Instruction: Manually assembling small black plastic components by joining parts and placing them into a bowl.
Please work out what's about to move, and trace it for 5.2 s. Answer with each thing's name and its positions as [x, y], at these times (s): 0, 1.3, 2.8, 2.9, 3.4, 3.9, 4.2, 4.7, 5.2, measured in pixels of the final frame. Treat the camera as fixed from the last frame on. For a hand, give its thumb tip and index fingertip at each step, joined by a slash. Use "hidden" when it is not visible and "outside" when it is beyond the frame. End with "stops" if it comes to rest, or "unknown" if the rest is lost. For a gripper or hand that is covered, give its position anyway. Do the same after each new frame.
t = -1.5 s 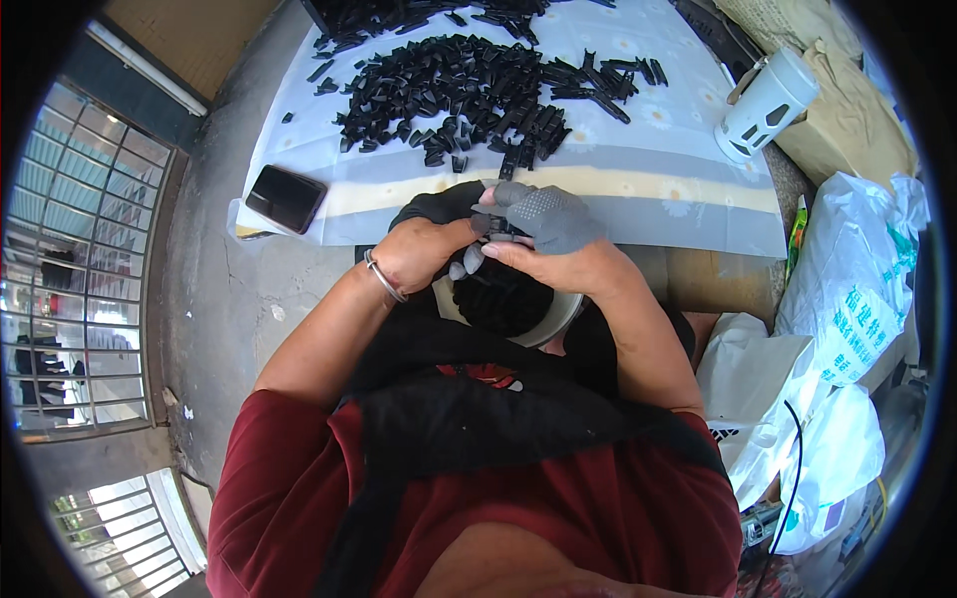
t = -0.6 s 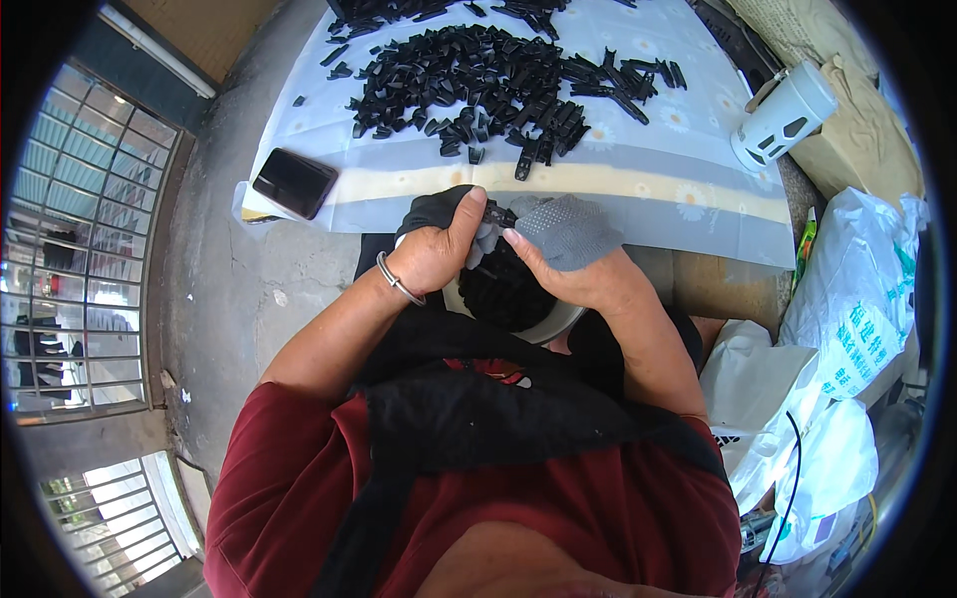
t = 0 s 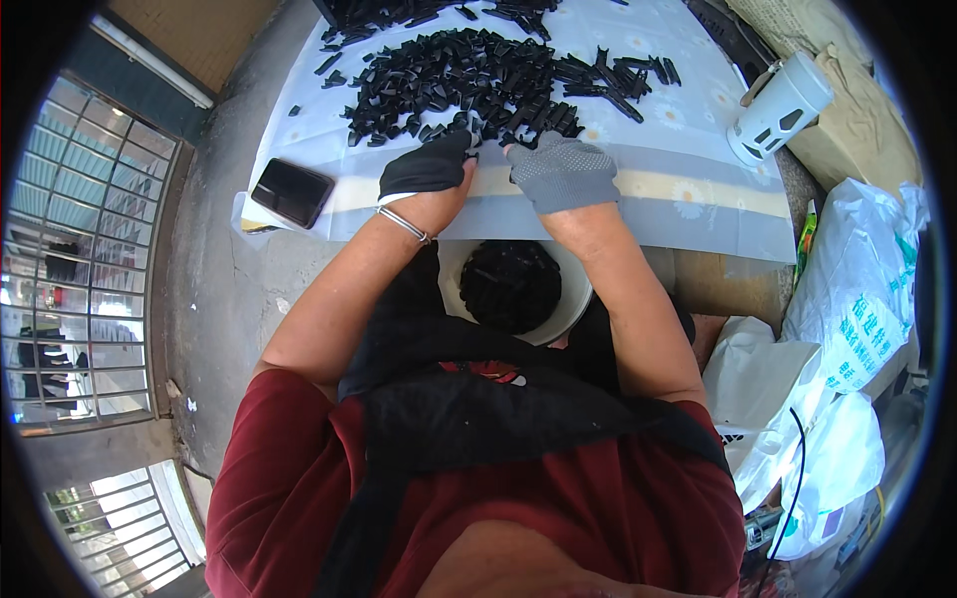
black plastic clip: [508, 142] [504, 220] [489, 219] [487, 222] hidden hidden hidden hidden hidden
black plastic clip: hidden [557, 161] [557, 161] [557, 161] [541, 152] [557, 146] [564, 139] [524, 187] [520, 203]
small black plastic cap: hidden hidden [510, 142] [510, 142] [514, 150] [518, 158] [515, 171] [509, 195] [508, 208]
left hand: [471, 161]/[461, 148] [496, 229]/[496, 200] [478, 197]/[479, 216] [478, 201]/[476, 220] [512, 151]/[512, 143] [504, 160]/[506, 146] [509, 154]/[509, 144] [498, 196]/[497, 193] [492, 206]/[512, 210]
right hand: [538, 173]/[529, 159] [509, 234]/[507, 203] [496, 236]/[506, 221] [489, 243]/[497, 226] [550, 164]/[563, 156] [561, 159]/[568, 146] [580, 132]/[584, 121] [527, 207]/[535, 168] [514, 225]/[518, 195]

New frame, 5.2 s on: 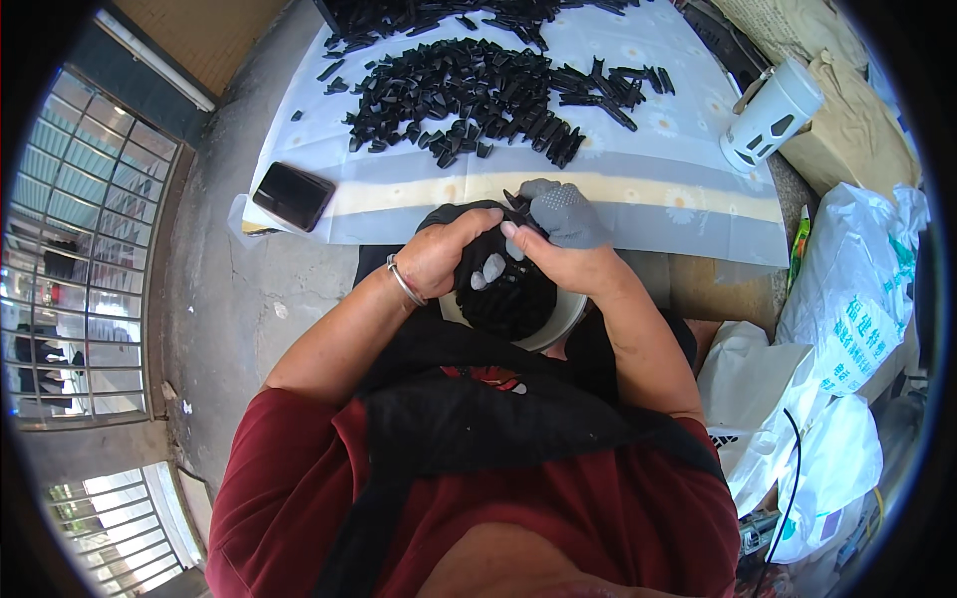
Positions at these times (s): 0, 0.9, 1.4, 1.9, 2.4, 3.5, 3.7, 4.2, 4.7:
black plastic clip: [516, 208] [503, 215] [495, 226] hidden hidden hidden hidden hidden hidden
black plastic clip: [571, 151] [571, 151] [571, 151] [568, 138] [506, 207] [488, 226] [478, 230] hidden hidden
black plastic clip: hidden hidden hidden hidden [552, 159] [552, 159] [552, 159] [545, 150] [487, 229]
left hand: [488, 212]/[508, 216] [475, 190]/[487, 218] [492, 199]/[487, 221] [483, 151]/[482, 139] [494, 208]/[484, 173] [477, 211]/[475, 228] [475, 215]/[468, 231] [454, 166]/[448, 152] [489, 234]/[488, 226]
right hand: [509, 230]/[513, 201] [514, 234]/[525, 208] [493, 237]/[503, 221] [575, 159]/[574, 143] [512, 216]/[513, 191] [488, 248]/[496, 227] [475, 250]/[483, 234] [530, 176]/[543, 163] [492, 245]/[486, 216]

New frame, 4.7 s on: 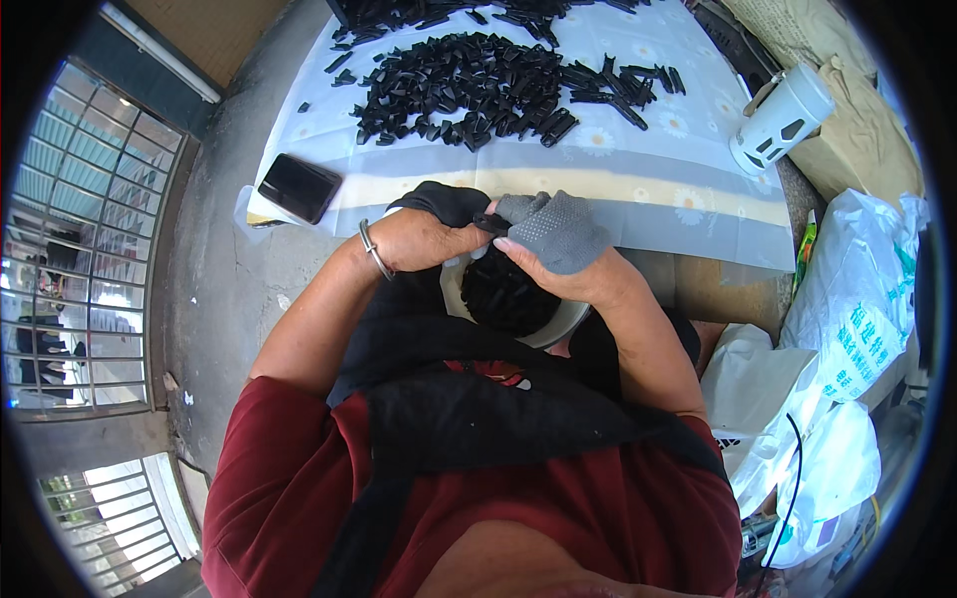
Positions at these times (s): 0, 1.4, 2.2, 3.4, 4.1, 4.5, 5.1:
black plastic clip: [562, 130] [548, 140] [529, 161] [496, 209] hidden hidden hidden
black plastic clip: hidden hidden [544, 135] [544, 135] [529, 141] [567, 133] [495, 180]
left hand: [497, 229]/[496, 222] [473, 149]/[466, 126] [456, 157]/[451, 143] [475, 177]/[474, 208] [476, 154]/[471, 139] [461, 148]/[463, 135] [486, 169]/[493, 176]
right hand: [500, 241]/[494, 212] [562, 144]/[558, 123] [532, 181]/[539, 155] [510, 229]/[518, 207] [531, 140]/[545, 135] [567, 149]/[574, 127] [500, 200]/[511, 168]

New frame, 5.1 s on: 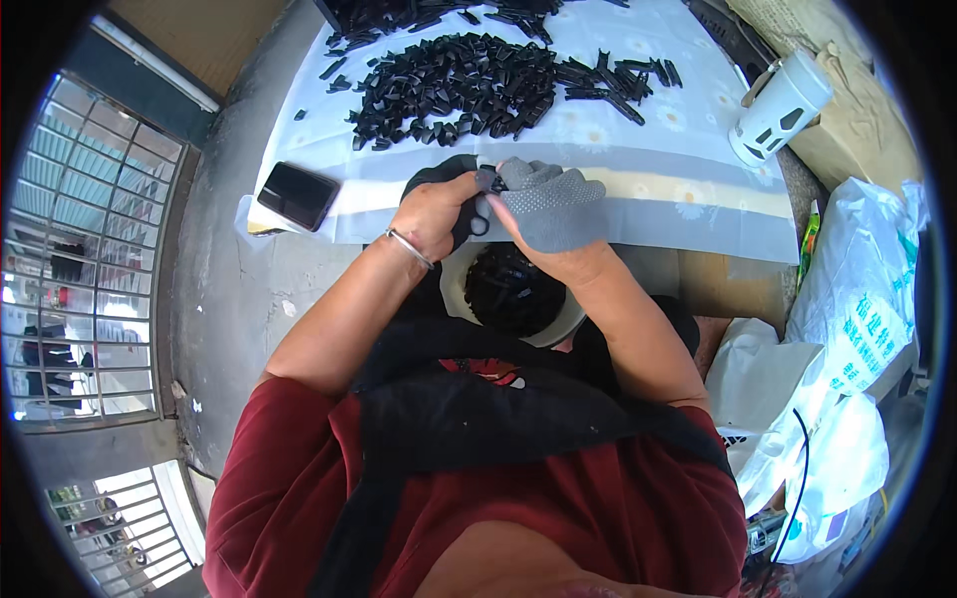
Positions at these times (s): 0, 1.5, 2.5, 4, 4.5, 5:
black plastic clip: hidden [522, 144] [493, 179] [462, 206] hidden hidden
left hand: [484, 170]/[491, 176] [444, 135]/[441, 121] [484, 188]/[480, 180] [446, 184]/[467, 211] [466, 149]/[452, 145] [449, 152]/[449, 143]
right hand: [498, 200]/[508, 168] [525, 126]/[539, 124] [490, 199]/[496, 165] [459, 219]/[474, 212] [508, 154]/[525, 147] [532, 145]/[532, 133]

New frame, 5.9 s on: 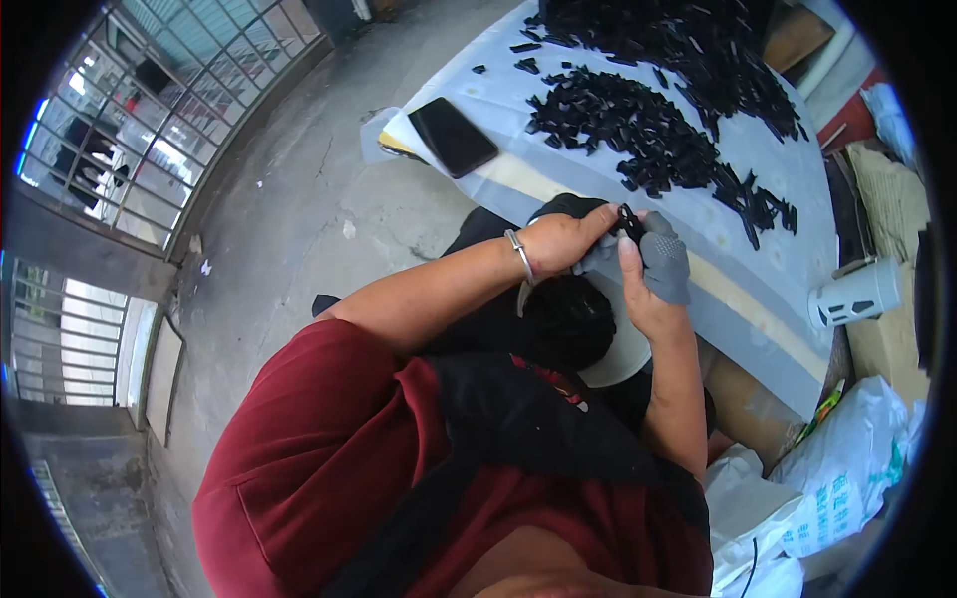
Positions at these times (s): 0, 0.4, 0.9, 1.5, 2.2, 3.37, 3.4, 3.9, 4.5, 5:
black plastic clip: hidden hidden hidden [693, 231] [703, 257] [644, 251] [648, 248] [648, 256] hidden hidden
left hand: [617, 212]/[605, 236] [618, 210]/[607, 233] [634, 202]/[622, 184] [675, 189]/[687, 186] [649, 230]/[655, 208] [642, 224]/[635, 257] [641, 218]/[632, 253] [655, 225]/[630, 253] [643, 215]/[634, 190] [618, 197]/[624, 180]
right hand: [625, 236]/[634, 220] [622, 262]/[632, 250] [710, 228]/[716, 227] [726, 256]/[733, 253] [712, 267]/[722, 273] [651, 270]/[662, 260] [654, 270]/[664, 261] [657, 276]/[667, 267] [688, 235]/[696, 240] [682, 255]/[688, 246]

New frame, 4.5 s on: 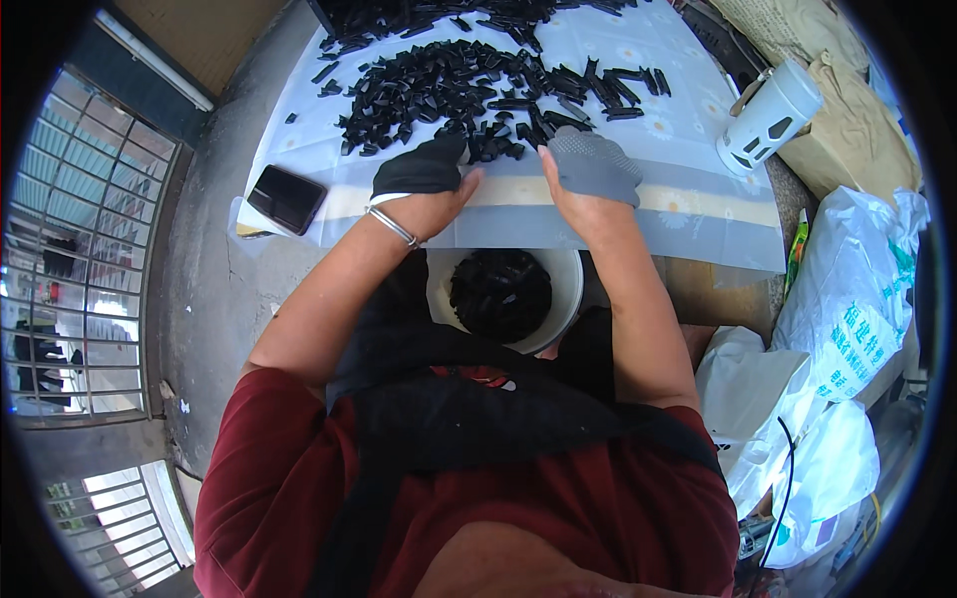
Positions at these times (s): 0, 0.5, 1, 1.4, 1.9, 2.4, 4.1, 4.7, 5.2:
black plastic clip: [532, 141] [525, 159] [493, 196] [501, 196] [490, 209] [493, 210] hidden hidden hidden
black plastic clip: hidden hidden hidden hidden hidden hidden [492, 193] [497, 203] [481, 222]
left hand: [476, 169]/[460, 149] [449, 165]/[450, 145] [486, 202]/[494, 210] [466, 173]/[483, 200] [476, 185]/[479, 207] [468, 178]/[476, 211] [472, 183]/[491, 195] [471, 174]/[475, 205] [476, 200]/[469, 221]
right hand: [536, 160]/[551, 158] [540, 182]/[543, 170] [490, 222]/[497, 186] [512, 212]/[521, 194] [499, 226]/[513, 206] [499, 229]/[512, 206] [493, 212]/[495, 184] [508, 221]/[518, 200] [479, 241]/[491, 222]

